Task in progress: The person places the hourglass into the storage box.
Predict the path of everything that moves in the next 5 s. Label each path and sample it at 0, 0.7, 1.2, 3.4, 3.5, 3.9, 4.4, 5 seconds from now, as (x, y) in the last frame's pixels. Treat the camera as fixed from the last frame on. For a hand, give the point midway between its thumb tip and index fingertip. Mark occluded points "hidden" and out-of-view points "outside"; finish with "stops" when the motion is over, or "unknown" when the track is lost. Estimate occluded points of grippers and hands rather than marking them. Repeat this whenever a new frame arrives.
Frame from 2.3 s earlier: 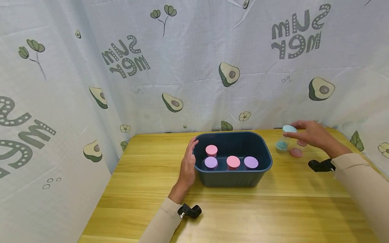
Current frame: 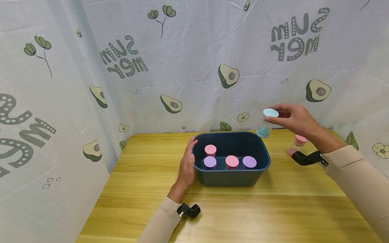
light blue hourglass: (267, 123) (252, 133) (243, 138) (229, 152) stops
right hand: (277, 116) (260, 124) (252, 129) (236, 147) stops

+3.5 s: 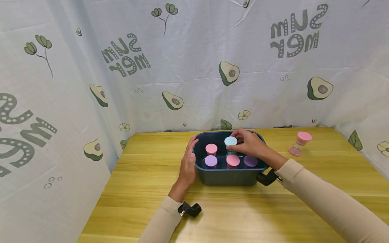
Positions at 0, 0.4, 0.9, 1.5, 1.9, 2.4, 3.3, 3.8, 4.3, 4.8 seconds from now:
right hand: (237, 144) (237, 145) (236, 146) (237, 145) (237, 146) (237, 147) (243, 139) (254, 134) (266, 132) (286, 128)

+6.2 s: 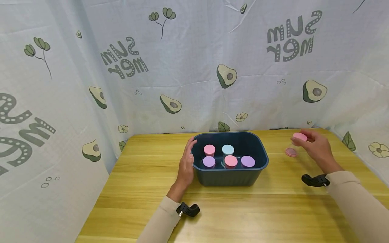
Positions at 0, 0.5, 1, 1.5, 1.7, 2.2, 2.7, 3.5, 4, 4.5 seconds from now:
pink hourglass: (295, 144) (295, 142) (295, 143) (294, 141) (293, 138) (287, 134) (279, 132) (272, 124) (256, 119) (249, 127)
right hand: (307, 136) (306, 137) (306, 139) (304, 135) (304, 132) (299, 127) (291, 124) (281, 117) (266, 114) (257, 121)

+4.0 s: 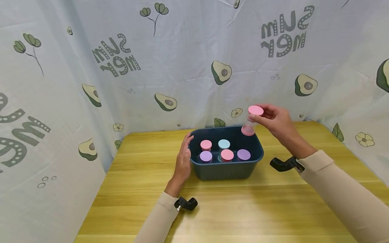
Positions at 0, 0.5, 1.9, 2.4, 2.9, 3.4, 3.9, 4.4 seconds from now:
pink hourglass: (252, 121) (244, 127) (241, 138) (241, 137) (240, 140) (240, 145) (241, 147) (241, 148)
right hand: (261, 112) (252, 119) (248, 132) (248, 131) (247, 136) (247, 142) stops

